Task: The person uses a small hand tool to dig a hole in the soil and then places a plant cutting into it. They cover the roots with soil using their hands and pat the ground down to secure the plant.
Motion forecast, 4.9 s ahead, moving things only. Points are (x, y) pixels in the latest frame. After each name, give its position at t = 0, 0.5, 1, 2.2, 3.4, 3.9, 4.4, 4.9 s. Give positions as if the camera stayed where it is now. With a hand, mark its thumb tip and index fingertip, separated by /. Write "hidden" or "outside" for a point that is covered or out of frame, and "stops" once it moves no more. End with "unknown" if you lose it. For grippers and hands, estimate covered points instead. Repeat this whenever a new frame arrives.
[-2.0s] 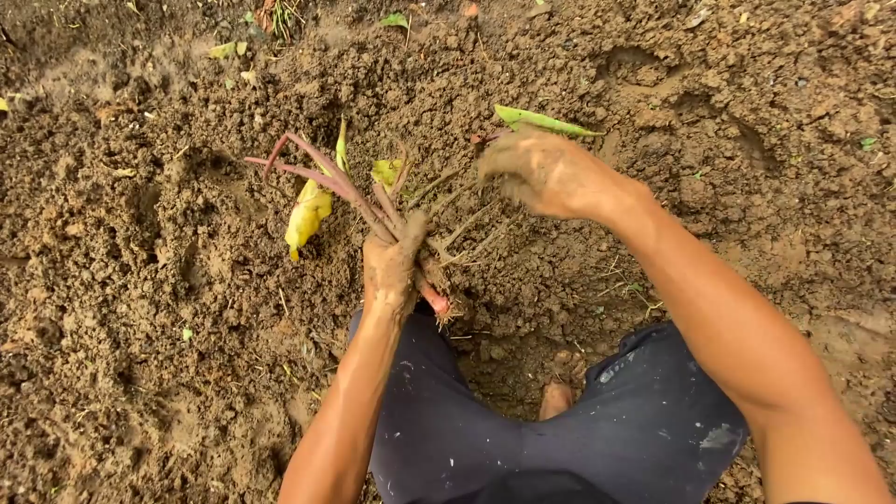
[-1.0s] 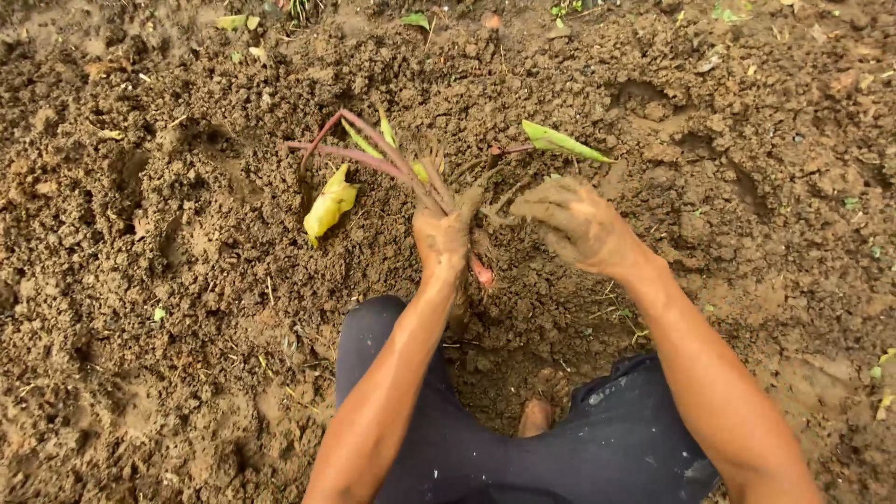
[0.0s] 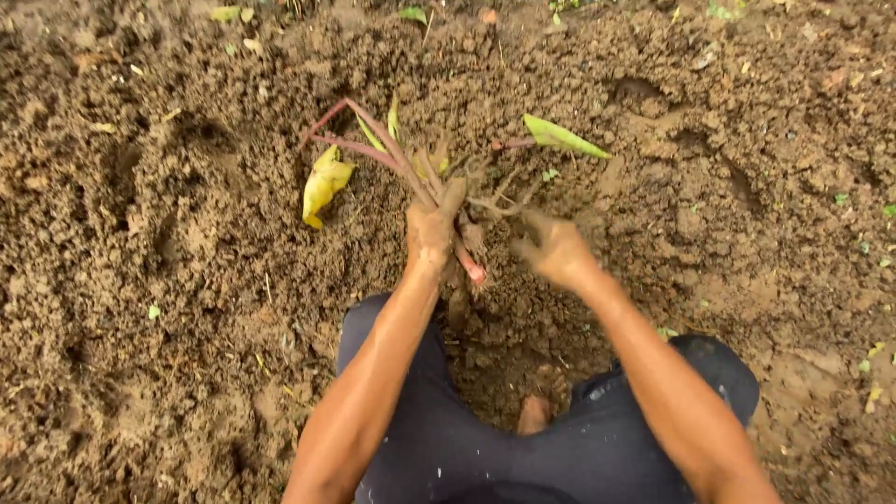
bunch of red-stemmed taro cuttings: (410, 179) (442, 123) outside hidden hidden hidden hidden outside
small muddy hand hoe with wooden handle: (456, 287) (510, 247) (755, 235) hidden hidden hidden hidden outside
left hand: (458, 180)/(454, 188) (516, 121)/(504, 128) outside/(722, 6) unknown
right hand: (515, 252)/(517, 224) (534, 262)/(518, 268) (686, 341)/(742, 273) unknown

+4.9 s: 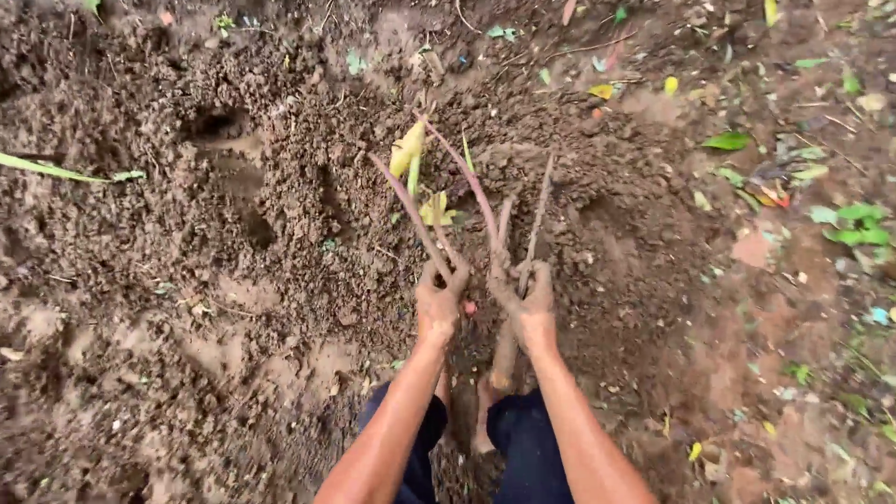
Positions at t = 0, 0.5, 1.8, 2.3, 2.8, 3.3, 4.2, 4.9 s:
bunch of red-stemmed taro cuttings: (448, 224) (417, 183) (363, 210) (372, 216) (362, 218) (354, 226) (387, 228) (387, 228)
small muddy hand hoe with wooden handle: (526, 273) (520, 229) (443, 261) (428, 250) (418, 255) (454, 247) (565, 286) (598, 302)
left hand: (467, 266)/(453, 262) (444, 232)/(438, 238) (406, 272)/(387, 259) (394, 269)/(382, 260) (366, 266)/(370, 266) (419, 238)/(389, 216) (542, 228)/(531, 209) (591, 249)/(585, 241)
right hand: (494, 277)/(522, 272) (494, 226)/(514, 224) (447, 272)/(442, 253) (430, 264)/(427, 242) (421, 263)/(420, 241) (460, 264)/(459, 260) (569, 301)/(564, 281) (604, 326)/(598, 306)

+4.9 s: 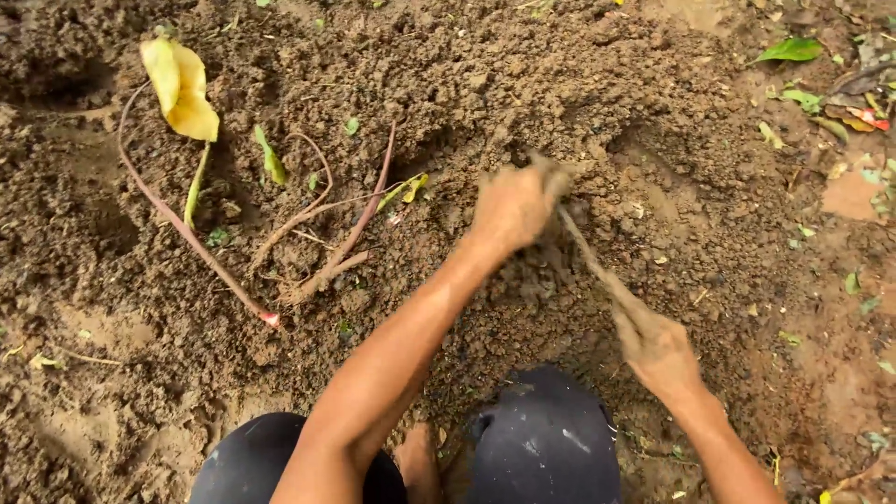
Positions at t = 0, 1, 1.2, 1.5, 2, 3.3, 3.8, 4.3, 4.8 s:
small muddy hand hoe with wooden handle: (599, 273) (628, 274) (625, 228) (551, 225) (613, 286) (587, 316) (561, 273) (588, 243) (626, 247)
left hand: (573, 179)/(561, 177) (581, 170)/(586, 160) (628, 86)/(623, 101) (522, 139)/(526, 134) (576, 211)/(581, 197) (557, 218)/(561, 205) (525, 207)/(521, 199) (565, 149)/(553, 143) (503, 118)/(539, 103)
right hand: (618, 311)/(602, 279) (650, 317)/(649, 283) (622, 258)/(625, 217) (557, 262)/(547, 220) (627, 327)/(624, 285) (598, 351)/(599, 315) (576, 310)/(562, 264) (604, 280)/(588, 238) (637, 277)/(626, 247)

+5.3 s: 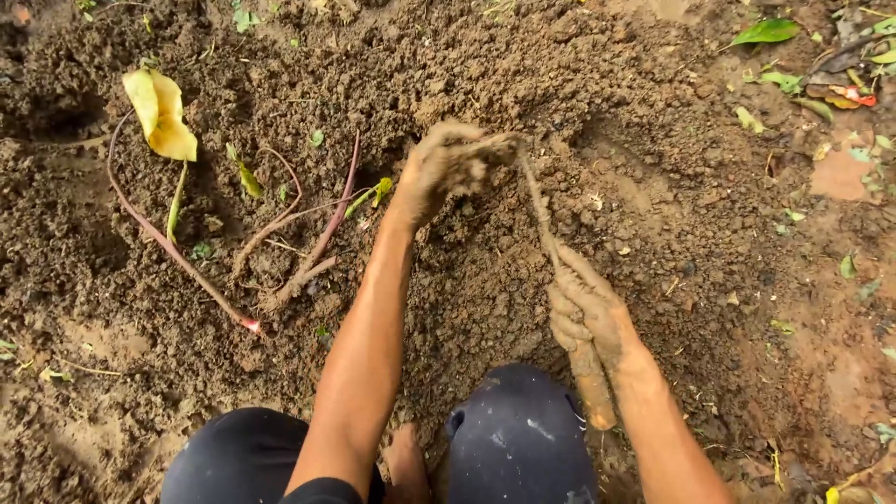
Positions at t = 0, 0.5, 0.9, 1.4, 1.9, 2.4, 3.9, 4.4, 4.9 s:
small muddy hand hoe with wooden handle: (554, 259) (573, 252) (570, 244) (575, 103) (578, 139) stops
left hand: (445, 143)/(478, 133) (417, 140)/(444, 123) (440, 156)/(458, 160) (463, 208)/(462, 177) (427, 229)/(434, 212) (373, 232)/(360, 227) (465, 260)/(457, 253) (478, 268)/(493, 251) (423, 241)/(447, 223)
right hand: (569, 281)/(552, 255) (587, 273)/(567, 245) (576, 260)/(553, 228) (575, 114)/(566, 86) (462, 233)/(466, 216) (473, 268)/(461, 254) (478, 266)/(468, 256) (555, 258)/(535, 231) (457, 244)/(459, 203)

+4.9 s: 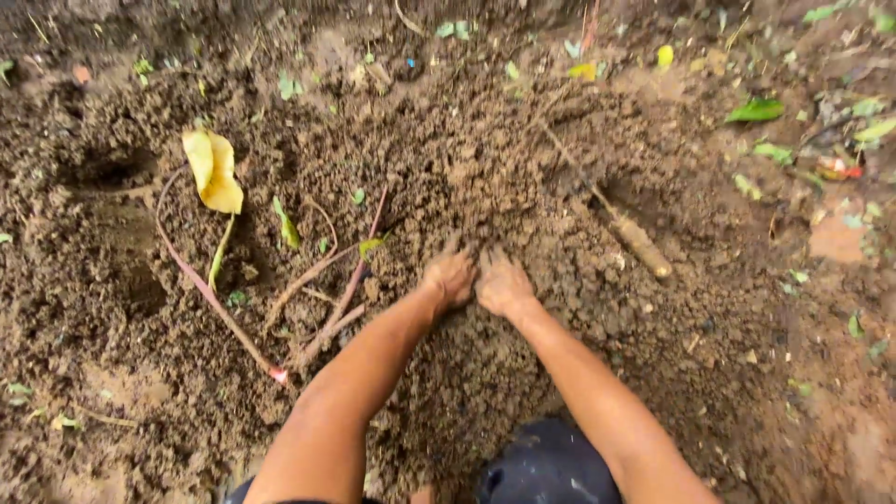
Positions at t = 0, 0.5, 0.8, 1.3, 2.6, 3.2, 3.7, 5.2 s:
left hand: (454, 289)/(476, 272) (459, 309)/(472, 285) (471, 306)/(465, 290) (474, 301)/(468, 310) (461, 294)/(464, 263) (447, 284)/(472, 268) (460, 297)/(480, 271) (461, 377)/(496, 356)
right hand: (485, 293)/(486, 254) (495, 309)/(494, 306) (479, 284)/(488, 287) (486, 282)/(492, 293) (518, 279)/(513, 267) (506, 278)/(500, 265) (504, 282)/(502, 267) (540, 371)/(528, 334)

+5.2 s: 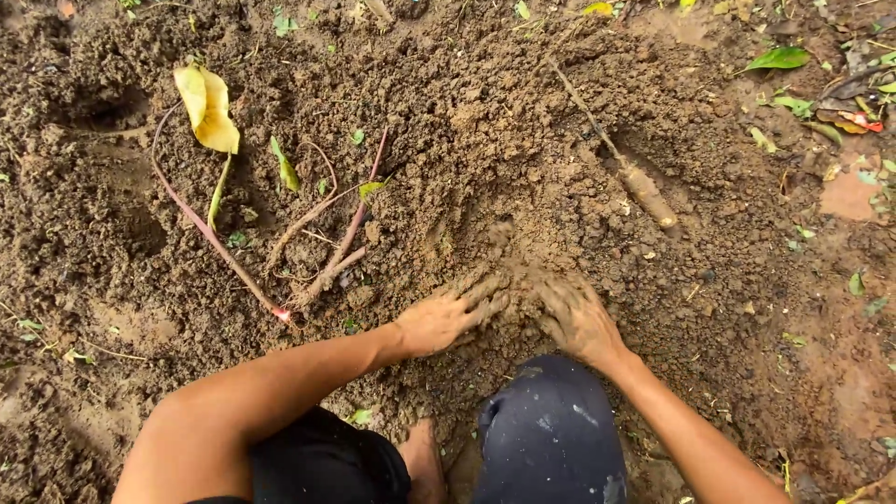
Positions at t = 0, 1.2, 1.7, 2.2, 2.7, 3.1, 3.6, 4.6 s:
left hand: (462, 320)/(498, 301) (456, 217)/(485, 198) (484, 214)/(473, 226) (481, 225)/(471, 231) (481, 248)/(461, 261) (477, 311)/(487, 266) (435, 336)/(462, 319) (477, 249)/(470, 209)
right hand: (540, 318)/(530, 281) (484, 221)/(496, 198) (487, 219)/(493, 216) (482, 218)/(485, 223) (478, 241)/(484, 237) (498, 276)/(500, 253) (560, 334)/(539, 300) (478, 218)/(483, 207)

